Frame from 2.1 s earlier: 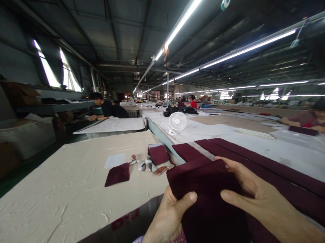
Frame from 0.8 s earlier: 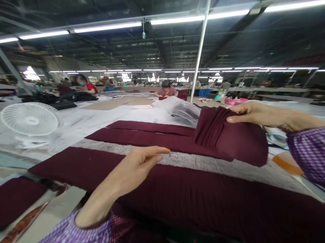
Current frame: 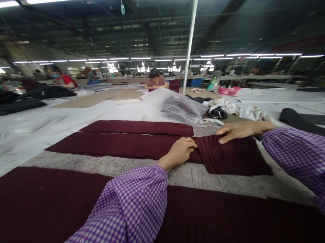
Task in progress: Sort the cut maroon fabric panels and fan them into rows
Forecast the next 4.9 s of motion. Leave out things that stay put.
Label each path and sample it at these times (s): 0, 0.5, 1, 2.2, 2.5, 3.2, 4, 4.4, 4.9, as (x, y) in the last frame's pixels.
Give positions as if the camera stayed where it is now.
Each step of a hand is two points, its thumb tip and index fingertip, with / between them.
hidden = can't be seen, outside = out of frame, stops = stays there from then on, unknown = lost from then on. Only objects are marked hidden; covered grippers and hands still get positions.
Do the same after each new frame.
stack of maroon fabric panels: (231, 155) (225, 153) (224, 153) (227, 153) (227, 153) (230, 154) stops
left hand: (193, 148)/(199, 149) (188, 148)/(196, 148) (186, 146)/(196, 149) (202, 154)/(200, 150) (202, 154)/(200, 150) (198, 154)/(216, 152) (199, 155)/(217, 154) (196, 148)/(201, 146) (197, 152)/(201, 147)
right hand: (219, 143)/(221, 145) (212, 142)/(214, 144) (216, 143)/(214, 144) (216, 144)/(212, 139) (216, 144)/(198, 135) unknown

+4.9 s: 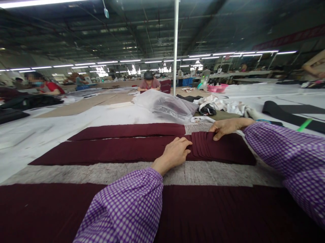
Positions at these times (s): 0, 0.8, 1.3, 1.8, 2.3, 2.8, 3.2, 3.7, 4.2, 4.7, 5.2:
left hand: (189, 150)/(192, 145) (189, 150)/(195, 148) (200, 153)/(202, 149) (203, 154)/(204, 143) (204, 156)/(205, 148) (207, 155)/(208, 146) (208, 157)/(209, 150) (208, 156)/(209, 150) (209, 158)/(211, 150) stops
right hand: (211, 142)/(212, 143) (209, 142)/(209, 142) (210, 140)/(212, 138) (219, 139)/(218, 136) (223, 139)/(222, 138) (223, 139)/(221, 137) (222, 139)/(222, 138) (222, 140)/(222, 138) (227, 141)/(222, 136) (223, 138)/(221, 135) (225, 139)/(222, 134)

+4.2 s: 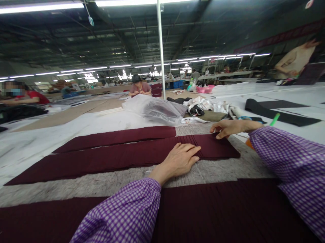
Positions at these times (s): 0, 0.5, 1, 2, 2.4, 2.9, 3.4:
left hand: (199, 157)/(201, 149) (199, 158)/(201, 152) (199, 158)/(201, 152) (200, 159)/(201, 151) (200, 158)/(201, 151) (200, 159)/(202, 152) (196, 151)/(198, 144)
right hand: (215, 139)/(211, 134) (212, 137)/(210, 133) (214, 137)/(211, 133) (216, 136)/(212, 133) (216, 135)/(213, 132) (213, 136)/(209, 134) (198, 134)/(192, 132)

